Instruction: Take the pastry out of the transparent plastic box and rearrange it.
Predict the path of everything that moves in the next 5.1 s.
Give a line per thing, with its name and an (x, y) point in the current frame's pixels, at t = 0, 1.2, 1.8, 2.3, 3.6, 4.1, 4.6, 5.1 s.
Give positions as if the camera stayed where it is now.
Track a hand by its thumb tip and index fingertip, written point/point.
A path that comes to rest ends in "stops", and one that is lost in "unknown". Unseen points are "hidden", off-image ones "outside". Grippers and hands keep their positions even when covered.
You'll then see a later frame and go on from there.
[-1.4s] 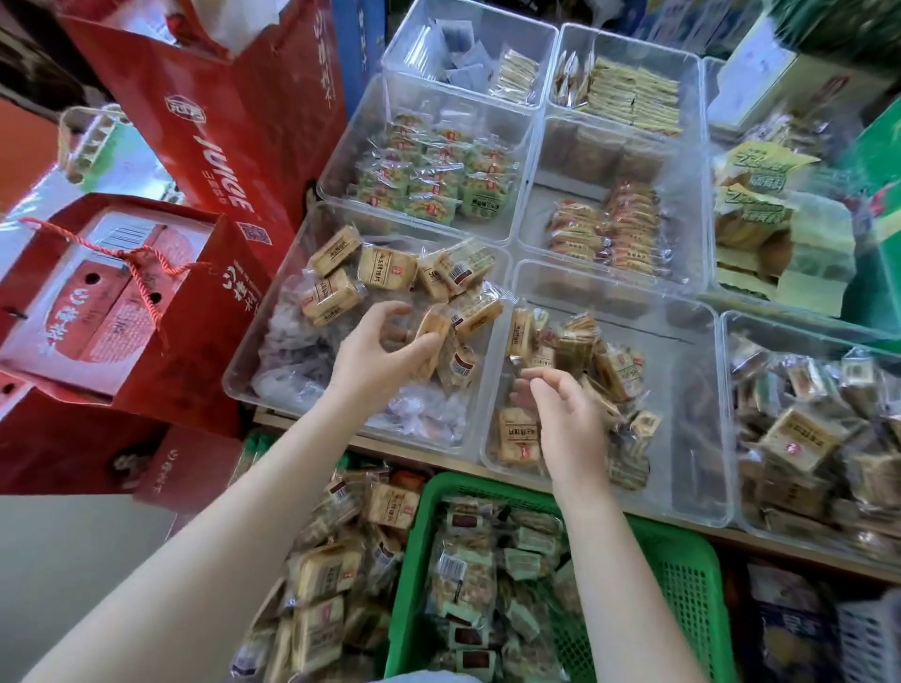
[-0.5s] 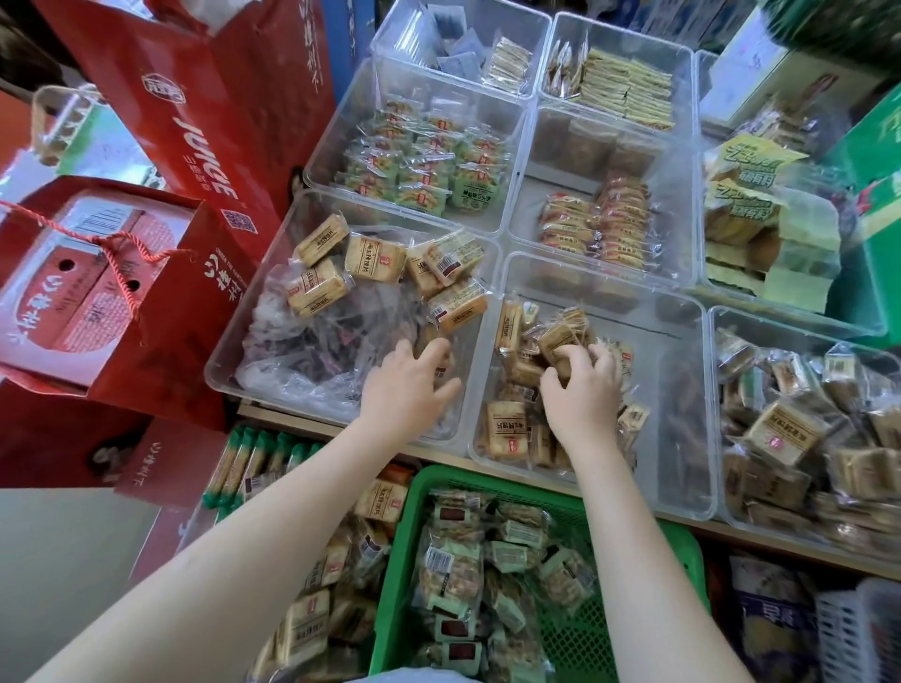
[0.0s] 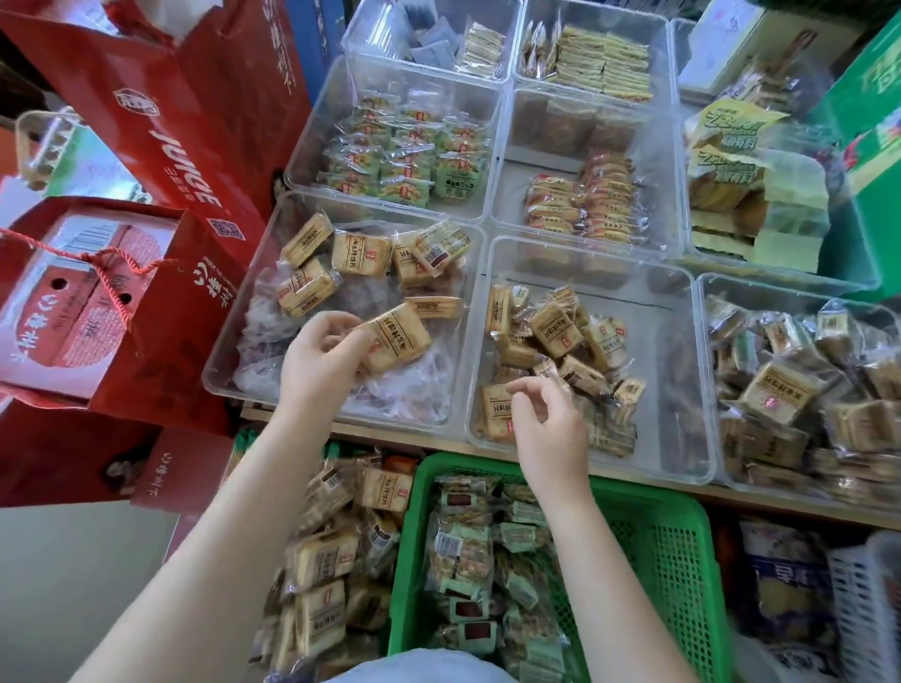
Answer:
wrapped tan pastry: (394, 338) (624, 423) stops
wrapped tan pastry: (434, 306) (416, 311) (594, 289) (592, 312) stops
wrapped tan pastry: (439, 246) (439, 246) (439, 246) (449, 244) (635, 352) stops
wrapped tan pastry: (408, 260) (408, 260) (408, 260) hidden (423, 249) (522, 328) (524, 294) (523, 286)
wrapped tan pastry: (362, 253) (362, 253) (362, 253) (362, 253) (362, 253) (362, 253) (360, 247) (441, 283)
left hand: (368, 331)/(368, 327) (421, 334)/(398, 293) (431, 327)/(423, 301) (452, 278)/(455, 245) (421, 296)/(434, 228) (521, 372)/(525, 276) (384, 311)/(379, 266) (450, 305)/(432, 284)
right hand: (519, 393)/(507, 388) (517, 377)/(500, 384) (580, 308)/(619, 277) (512, 333)/(518, 305) (554, 347)/(562, 327) (499, 327)/(507, 310) (517, 308)/(535, 265) (476, 334)/(477, 318)

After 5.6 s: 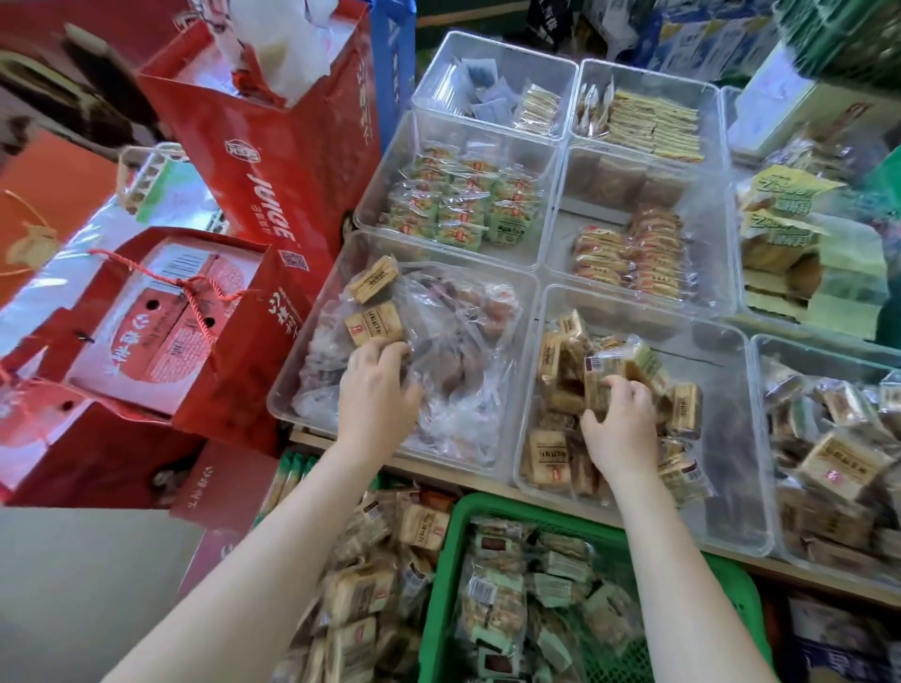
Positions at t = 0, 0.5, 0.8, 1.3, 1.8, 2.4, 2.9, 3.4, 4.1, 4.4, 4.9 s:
wrapped tan pastry: (374, 325) (398, 347) (505, 384) (577, 396) stops
wrapped tan pastry: (373, 279) (373, 279) (373, 279) (387, 284) (450, 310) (697, 420) (679, 426) stops
wrapped tan pastry: (422, 527) (422, 527) (422, 527) (422, 527) (422, 527) (422, 527) (422, 527) (403, 563) (551, 454) (570, 465) (570, 465)
wrapped tan pastry: hidden hidden hidden hidden hidden hidden hidden hidden (359, 536) (360, 526) (447, 548)
left hand: (407, 383)/(400, 351) (412, 361)/(385, 325) (507, 417)/(483, 369) (408, 331)/(398, 285) (460, 326)/(435, 304) (548, 445)/(561, 440) (398, 538)/(406, 526) (391, 580)/(384, 535) (322, 541)/(323, 511) (375, 559)/(345, 507) (461, 591)/(443, 497)
right hand: (586, 409)/(606, 381) (534, 419)/(525, 406) (508, 383)/(489, 373) (567, 414)/(574, 418) (544, 418)/(538, 411) (679, 417)/(710, 430) (585, 488)/(574, 476) (476, 586)/(465, 579) (568, 488)/(571, 458) (514, 535)/(499, 522) (449, 547)/(456, 525)

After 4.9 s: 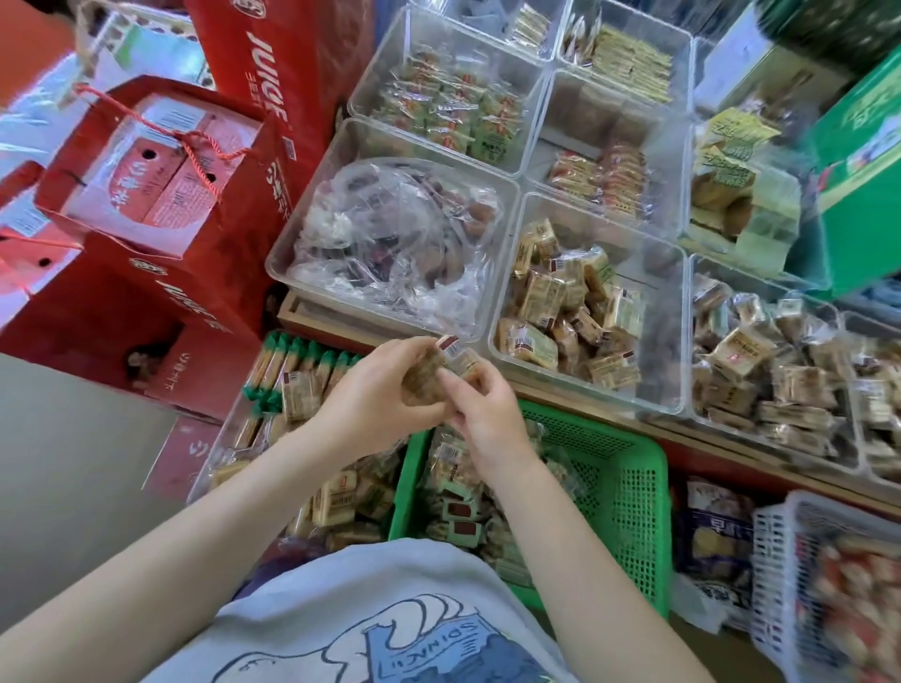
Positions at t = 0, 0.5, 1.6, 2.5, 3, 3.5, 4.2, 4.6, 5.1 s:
wrapped tan pastry: (439, 369) (580, 304) (594, 317) stops
wrapped tan pastry: hidden (300, 389) (548, 297) (594, 275) stops
wrapped tan pastry: hidden hidden hidden (351, 418) (429, 354) (620, 290) (620, 271) stops
wrapped tan pastry: (398, 398) (398, 398) (398, 398) (398, 398) (398, 398) (398, 398) (429, 384) (585, 332) (595, 376)
left hand: (449, 401)/(435, 338) (321, 415)/(320, 395) (351, 385)/(359, 383) (352, 393)/(352, 378) (425, 322)/(453, 318) (392, 371)/(401, 371) (429, 399)/(414, 368) (454, 392)/(447, 354) (361, 468)/(357, 438)
right hand: (439, 373)/(445, 359) (555, 316)/(581, 301) (563, 305)/(553, 304) (407, 406)/(396, 409) (440, 377)/(423, 372) (614, 280)/(592, 294) (472, 420)/(454, 429) (578, 350)/(595, 333) (502, 382)/(494, 377)

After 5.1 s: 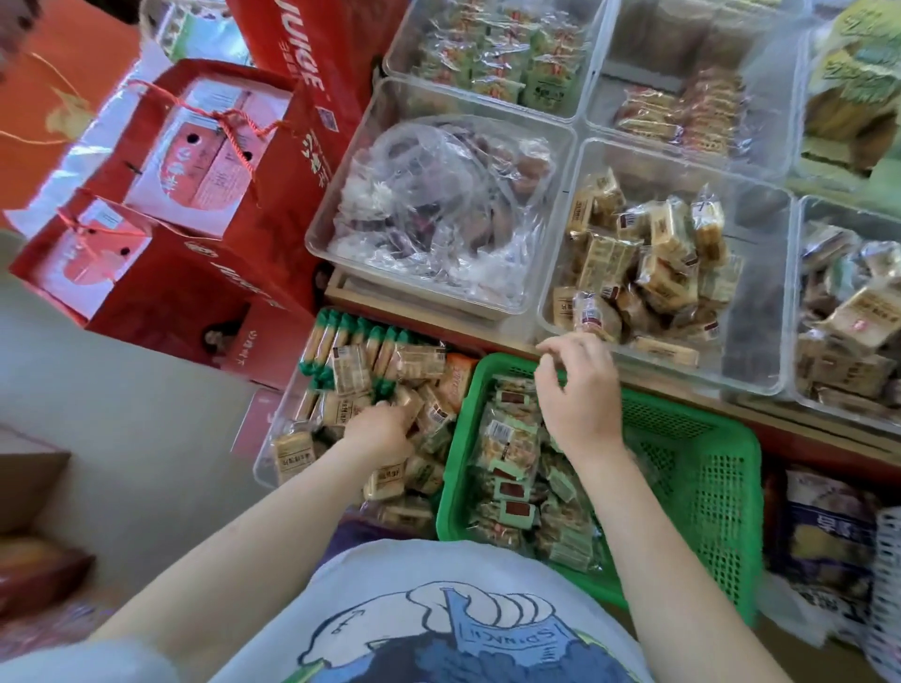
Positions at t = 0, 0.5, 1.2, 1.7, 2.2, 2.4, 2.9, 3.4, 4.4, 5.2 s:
wrapped tan pastry: (404, 406) (385, 435) (520, 339) (641, 319) (641, 328) stops
wrapped tan pastry: (351, 369) (351, 369) (351, 369) (351, 369) (341, 355) (375, 350) (610, 265) (606, 286) stops
wrapped tan pastry: hidden hidden hidden hidden hidden hidden hidden (402, 403) (460, 372) (629, 241)
wrapped tan pastry: (417, 362) (417, 362) (417, 362) (417, 362) (417, 362) (417, 362) (417, 362) (417, 362) hidden (436, 362)
left hand: (408, 444)/(404, 414) (391, 458)/(389, 411) (459, 328)/(471, 326) (385, 373)/(384, 358) (360, 372)/(366, 351) (377, 361)/(353, 315) (439, 338)/(445, 334) (406, 405)/(398, 385) (431, 343)/(440, 341) (421, 367)/(434, 336)
right hand: (550, 357)/(541, 352) (482, 405)/(473, 408) (521, 339)/(527, 326) (570, 312)/(577, 302) (444, 409)/(436, 408) (453, 383)/(439, 385) (619, 293)/(633, 252) (490, 385)/(485, 374) (458, 360)/(452, 359) (504, 338)/(496, 329)

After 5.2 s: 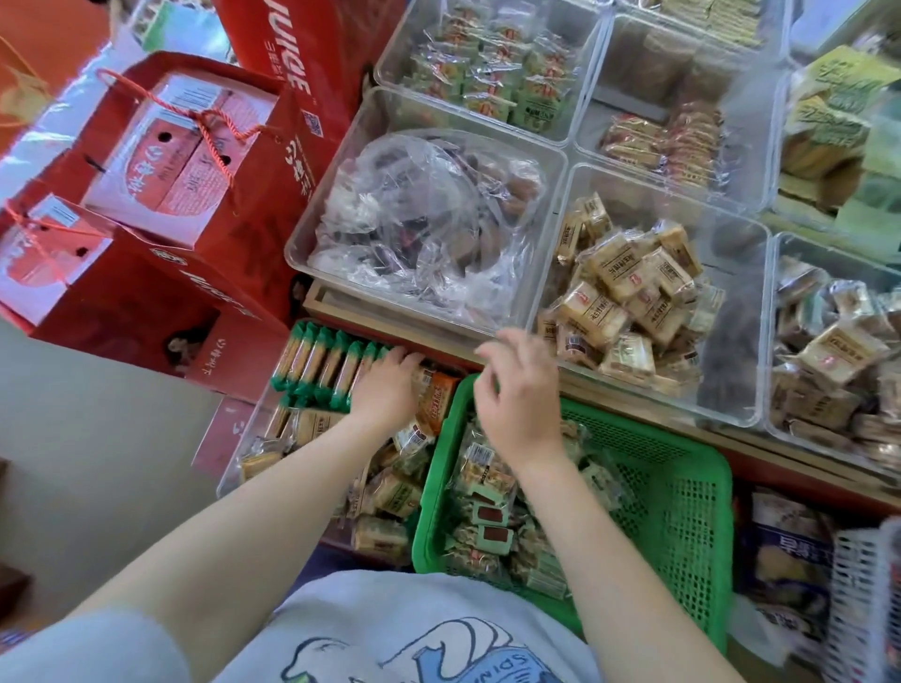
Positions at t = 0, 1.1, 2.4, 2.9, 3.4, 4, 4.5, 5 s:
wrapped tan pastry: (418, 380) (668, 340) (674, 352) stops
wrapped tan pastry: hidden hidden (502, 357) (627, 235) (627, 217) stops
wrapped tan pastry: hidden hidden hidden hidden (355, 441) (467, 367) (746, 255) (733, 256)
left hand: (403, 386)/(417, 354) (488, 376)/(502, 374) (481, 350)/(478, 326) (471, 334)/(479, 314) (360, 445)/(355, 427) (455, 376)/(445, 339) (636, 352)/(632, 292) (658, 357)/(638, 273)
right hand: (491, 363)/(483, 352) (661, 342)/(689, 351) (505, 356)/(505, 341) (590, 248)/(615, 218) (425, 431)/(416, 438) (462, 382)/(458, 370) (756, 274)/(770, 254) (715, 268)/(706, 260)

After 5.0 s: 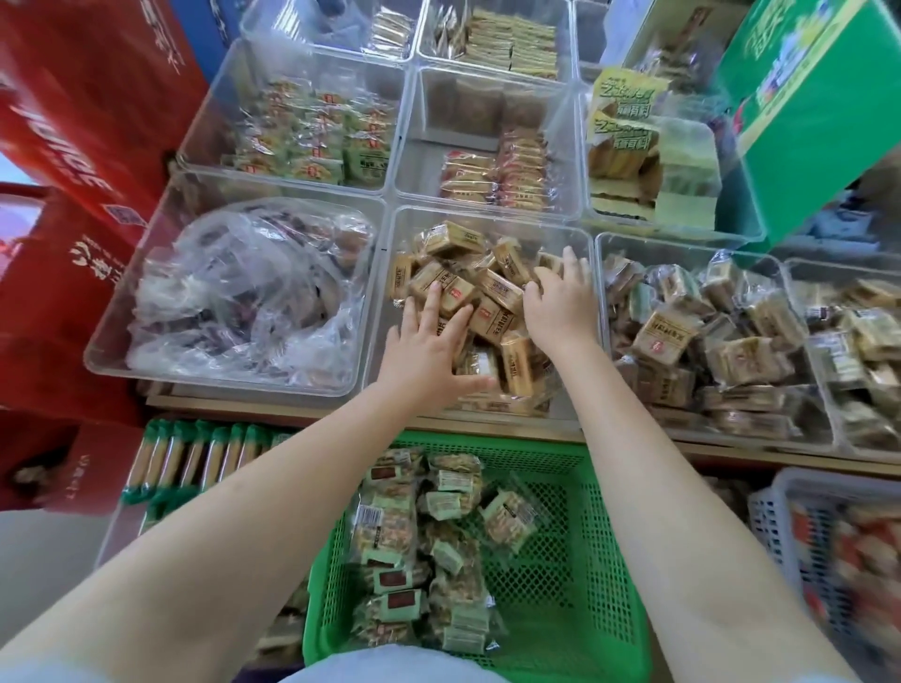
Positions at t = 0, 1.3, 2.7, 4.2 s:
wrapped tan pastry: (556, 265) (539, 280) stops
wrapped tan pastry: hidden (317, 448) (542, 374) (542, 374)
wrapped tan pastry: hidden (236, 553) (298, 526) (529, 332)
left hand: (497, 379)/(468, 300) (285, 451)/(284, 429) (293, 555)/(282, 541) (281, 628)/(284, 602)
right hand: (535, 281)/(533, 273) (292, 458)/(310, 436) (354, 542)/(340, 554) (334, 525)/(320, 531)

